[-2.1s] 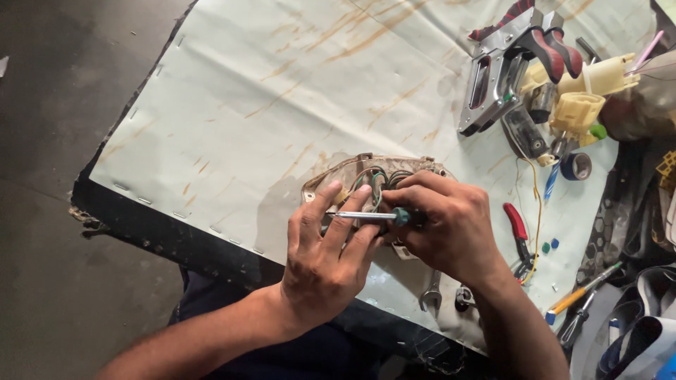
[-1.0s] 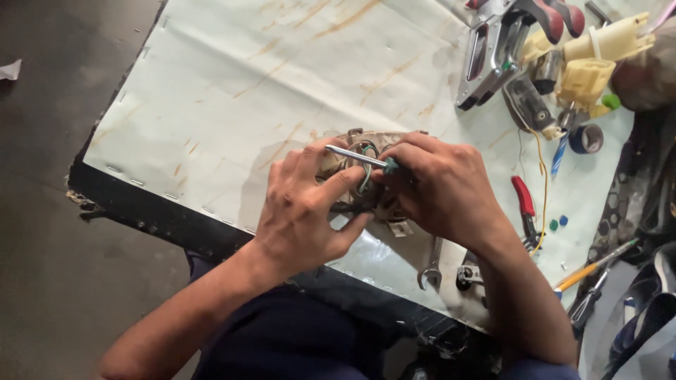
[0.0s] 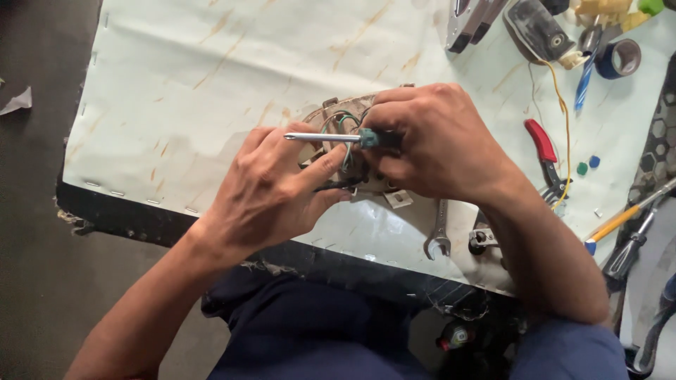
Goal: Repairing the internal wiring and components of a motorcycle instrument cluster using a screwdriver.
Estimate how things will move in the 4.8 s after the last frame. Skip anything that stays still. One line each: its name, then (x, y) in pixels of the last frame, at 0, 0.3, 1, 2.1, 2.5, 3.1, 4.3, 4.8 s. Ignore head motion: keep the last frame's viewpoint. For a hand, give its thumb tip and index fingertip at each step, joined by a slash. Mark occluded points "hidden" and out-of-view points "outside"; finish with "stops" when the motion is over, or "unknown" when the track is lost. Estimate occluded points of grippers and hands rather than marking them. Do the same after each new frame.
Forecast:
green-handled screwdriver: (367, 138) (365, 140) (359, 138) (379, 128) (446, 154) (365, 152) (408, 160) (430, 180)
beige motorcycle instrument cluster with wires: (349, 148) (346, 145) (342, 153) (355, 177) (360, 162) (343, 157) (328, 152) (332, 141)
left hand: (344, 201)/(343, 150) (343, 200)/(341, 151) (348, 201)/(343, 152) (326, 212)/(336, 161) (330, 211)/(331, 160) (330, 215)/(323, 157) (316, 224)/(304, 201) (313, 223)/(320, 180)
right hand: (373, 155)/(368, 139) (367, 157)/(380, 148) (374, 140)/(378, 145) (380, 162)/(367, 121) (475, 155)/(531, 58) (386, 170)/(411, 111) (455, 192)/(420, 148) (490, 205)/(446, 163)

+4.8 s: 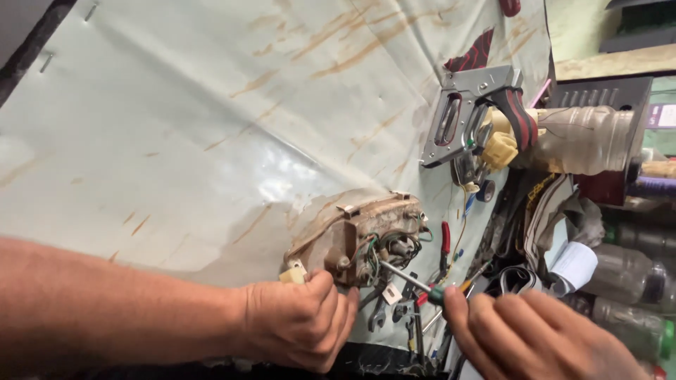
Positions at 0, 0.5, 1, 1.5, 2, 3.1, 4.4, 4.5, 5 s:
green-handled screwdriver: (437, 296) (434, 324) (423, 305) (424, 310) (423, 322) (420, 312) hidden hidden hidden
beige motorcycle instrument cluster with wires: (357, 241) (352, 232) (348, 234) (347, 241) (342, 244) (347, 244) (356, 266) (343, 262) (355, 276)
left hand: (329, 328)/(345, 284) (325, 318)/(343, 284) (325, 314)/(342, 274) (321, 317)/(346, 291) (314, 323)/(343, 299) (307, 322)/(332, 298) (298, 275)/(326, 266) (290, 271)/(306, 264) (299, 286)/(320, 277)
right hand: (488, 332)/(460, 290) (457, 356)/(482, 340) (473, 314)/(439, 299) (450, 344)/(441, 302) (441, 347)/(444, 328) (442, 340)/(439, 312) (388, 327)/(393, 320) unknown

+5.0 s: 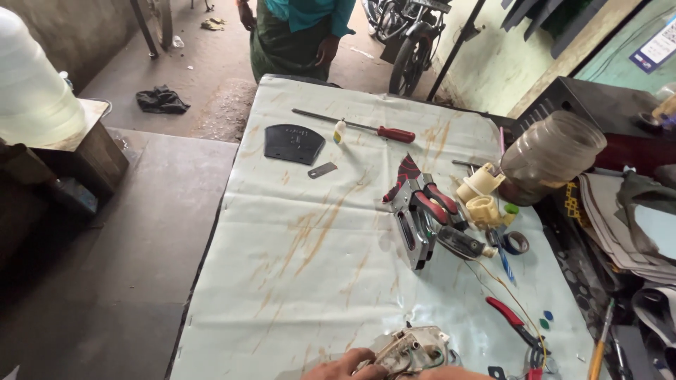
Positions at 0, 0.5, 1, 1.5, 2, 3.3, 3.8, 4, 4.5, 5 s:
beige motorcycle instrument cluster with wires: (407, 357) (409, 362) (400, 370) (398, 375) (378, 376) hidden hidden hidden outside outside
left hand: outside/(382, 372) outside/(383, 376) outside outside outside/(368, 359) unknown

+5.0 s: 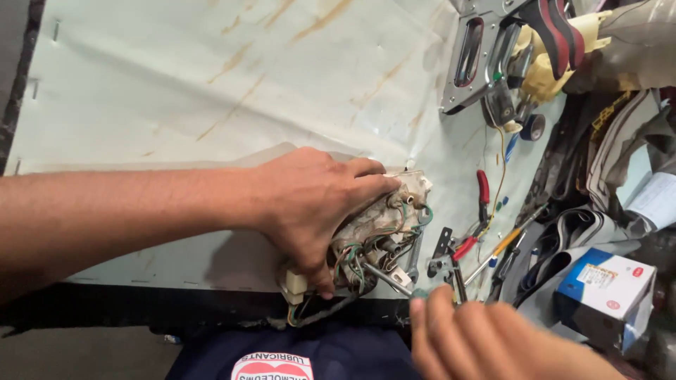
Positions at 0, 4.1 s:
beige motorcycle instrument cluster with wires: (370, 232) (389, 240)
right hand: (456, 320)/(430, 296) (421, 322)/(422, 309)

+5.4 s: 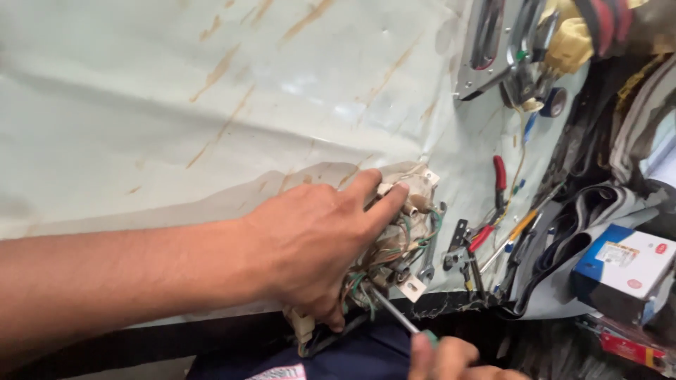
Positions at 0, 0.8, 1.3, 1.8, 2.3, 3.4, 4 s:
green-handled screwdriver: (426, 337) (449, 350) (448, 340) (450, 329) (436, 327) (414, 328) (410, 332)
beige motorcycle instrument cluster with wires: (380, 243) (386, 251) (393, 283) (323, 281) (362, 284) (377, 285) (373, 290)
left hand: (326, 327)/(396, 177) (352, 352)/(378, 193) (391, 345)/(395, 276) (345, 345)/(307, 276) (384, 344)/(353, 268) (399, 341)/(354, 256) (392, 346)/(343, 252)
right hand: (434, 335)/(452, 320) (467, 373)/(451, 346) (457, 347)/(449, 336) (460, 331)/(451, 324) (444, 340)/(443, 320) (428, 341)/(408, 322) (432, 347)/(406, 326)

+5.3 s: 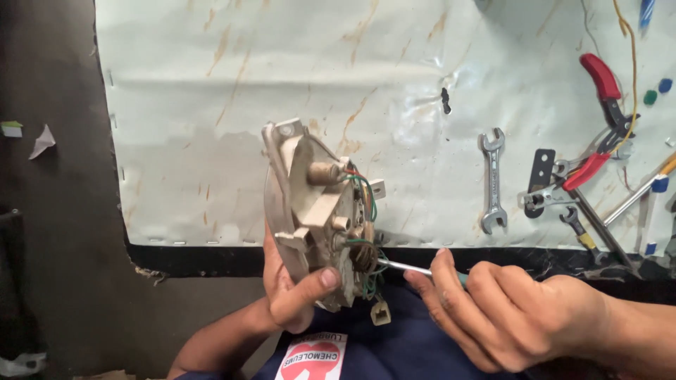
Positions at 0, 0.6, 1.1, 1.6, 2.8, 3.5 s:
green-handled screwdriver: (433, 273) (432, 276) (410, 275) (424, 274) (439, 273) (438, 272)
left hand: (330, 277)/(313, 197) (329, 273)/(304, 186) (317, 279)/(317, 211) (318, 283)/(307, 206) (317, 279)/(324, 223) (318, 281)/(329, 227)
right hand: (450, 279)/(423, 258) (443, 299)/(423, 264) (442, 300)/(411, 267) (459, 308)/(422, 278) (461, 288)/(440, 252) (456, 295)/(443, 260)

